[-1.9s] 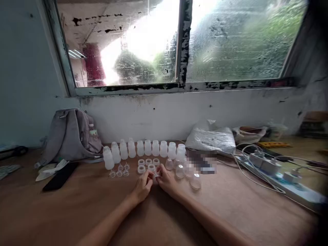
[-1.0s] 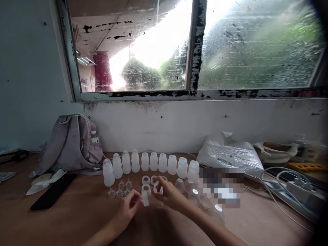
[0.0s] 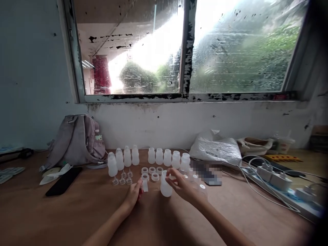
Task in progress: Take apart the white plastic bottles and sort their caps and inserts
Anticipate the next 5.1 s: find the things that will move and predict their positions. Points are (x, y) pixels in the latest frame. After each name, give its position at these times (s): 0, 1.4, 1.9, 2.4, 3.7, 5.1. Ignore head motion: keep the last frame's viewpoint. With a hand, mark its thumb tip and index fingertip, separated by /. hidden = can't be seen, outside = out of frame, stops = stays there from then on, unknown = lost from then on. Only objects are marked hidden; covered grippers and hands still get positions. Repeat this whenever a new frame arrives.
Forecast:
white plastic bottle: (166, 184) (162, 192) (162, 193) (160, 195) (151, 213) (151, 196)
white screw collar with clear teat: (145, 185) (148, 186) (147, 188) (147, 187) (140, 200) (146, 179)
left hand: (142, 179)/(142, 193) (145, 188)/(146, 181) (141, 183)/(140, 177) (145, 186)/(146, 182) (145, 193)/(147, 195) (151, 191)/(152, 187)
right hand: (168, 181)/(166, 177) (162, 199)/(159, 183) (163, 199)/(159, 184) (160, 202)/(158, 185) (149, 214)/(149, 209) (153, 202)/(150, 191)

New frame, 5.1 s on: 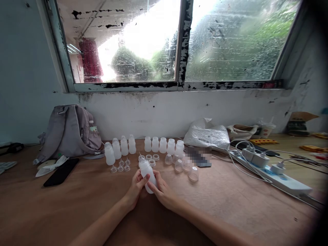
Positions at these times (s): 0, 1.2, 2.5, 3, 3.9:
white plastic bottle: (148, 178) (148, 182) (155, 179) (159, 180) (142, 146)
white screw collar with clear teat: (143, 164) (156, 172) (160, 168) (159, 167) (141, 137)
clear dome cap: (178, 165) (161, 166) (162, 164) (159, 163) (141, 135)
left hand: (148, 174)/(149, 170) (151, 179)/(150, 174) (156, 183)/(155, 172) (157, 178)/(154, 164) (145, 135)/(141, 133)
right hand: (150, 183)/(147, 174) (165, 164)/(163, 163) (163, 165)/(159, 160) (161, 169)/(160, 158) (162, 171)/(162, 160)

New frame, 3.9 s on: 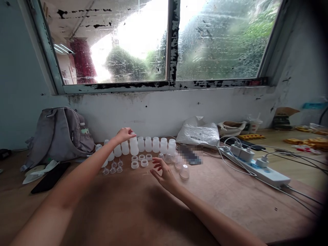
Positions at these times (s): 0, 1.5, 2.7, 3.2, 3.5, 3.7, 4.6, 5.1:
white screw collar ring: (145, 163) (145, 163) (145, 163) (145, 163) (145, 163) (145, 163) (150, 164) (145, 174)
clear silicone teat: (119, 169) (119, 169) (119, 169) (119, 169) (119, 169) (119, 169) (147, 177) (143, 177)
right hand: (153, 170)/(152, 160) (153, 175)/(150, 166) (154, 177)/(151, 176) (153, 176)/(150, 177) (152, 177)/(150, 178) (152, 175)/(148, 171) (153, 168)/(152, 159) (148, 178)/(146, 175)

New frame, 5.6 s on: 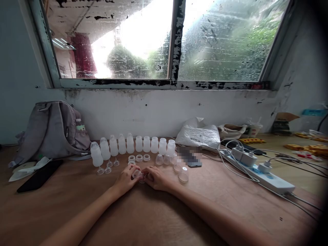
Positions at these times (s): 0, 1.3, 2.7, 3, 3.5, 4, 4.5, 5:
white plastic bottle: (139, 143) (139, 143) (139, 143) (139, 143) (138, 144) (145, 169) (149, 163) (146, 170)
white screw collar ring: (138, 175) (140, 175) (146, 173) (132, 161) (126, 159) (131, 161) (133, 162) (135, 166)
clear silicone teat: (139, 178) (139, 177) (142, 172) (131, 164) hidden hidden hidden hidden
left hand: (141, 177)/(141, 171) (139, 169)/(140, 174) (143, 170)/(141, 164) (131, 161)/(131, 161) (123, 158)/(126, 163) (127, 160)/(128, 162) (130, 162)/(131, 164) (132, 163)/(133, 165)
right hand: (146, 180)/(142, 174) (149, 179)/(141, 170) (147, 171)/(148, 168) (139, 160)/(138, 152) (140, 144)/(138, 142) (149, 163)/(147, 160) (147, 172)/(148, 162) (149, 174)/(146, 163)

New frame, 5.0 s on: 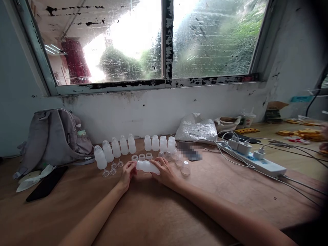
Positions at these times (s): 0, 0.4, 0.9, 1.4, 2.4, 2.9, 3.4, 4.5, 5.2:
white plastic bottle: (150, 167) (150, 167) (151, 168) (151, 167) (147, 174) (148, 183) (141, 171) (145, 174) (141, 173)
white screw collar ring: (139, 165) (140, 165) (140, 166) (140, 166) (137, 169) (137, 177) (135, 161) (144, 164) (142, 159)
clear silicone teat: hidden hidden hidden hidden hidden (130, 173) (133, 157) (144, 160) (143, 154)
clear dome cap: (162, 157) (162, 157) (162, 157) (162, 157) (162, 157) (162, 157) (162, 157) (154, 150) (146, 145)
left hand: (136, 163)/(137, 164) (137, 164)/(137, 162) (136, 163)/(136, 160) (137, 162)/(135, 160) (137, 160)/(141, 163) (140, 169)/(142, 170) (147, 169)/(143, 165) (151, 179)/(148, 171) (147, 171)/(147, 170)
right hand: (153, 172)/(149, 161) (154, 171)/(150, 161) (153, 172)/(150, 162) (154, 172)/(151, 162) (146, 180)/(148, 170) (146, 182)/(148, 181) (153, 170)/(151, 174) (153, 152)/(153, 147) (148, 145)/(144, 138)

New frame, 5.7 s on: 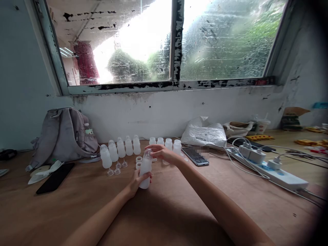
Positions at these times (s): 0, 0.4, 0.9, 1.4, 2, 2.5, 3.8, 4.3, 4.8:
white plastic bottle: (145, 175) (145, 175) (144, 176) (146, 168) (144, 145) stops
white screw collar ring: (147, 161) (146, 161) (145, 162) (149, 155) (144, 138) stops
clear dome cap: (148, 154) (147, 155) (145, 157) (149, 148) (144, 136) stops
white screw collar ring: (138, 165) (138, 165) (138, 165) (138, 165) (138, 165) (138, 165) (139, 169) (140, 171) (148, 168)
clear silicone teat: (125, 164) (125, 164) (125, 164) (125, 164) (125, 164) hidden (127, 168) (126, 169) (146, 180)
left hand: (150, 172)/(151, 172) (149, 173)/(149, 174) (148, 171)/(147, 175) (144, 165)/(145, 161) (137, 168)/(139, 167) (135, 169)/(138, 167) (129, 165)/(128, 167) (127, 169)/(126, 167) (147, 181)/(146, 177)
right hand: (151, 155)/(145, 149) (149, 156)/(145, 152) (147, 157)/(142, 153) (148, 150)/(147, 148) (143, 138)/(142, 134) (143, 139)/(141, 134) (141, 173)/(141, 170) (143, 175)/(142, 171) (154, 172)/(150, 169)

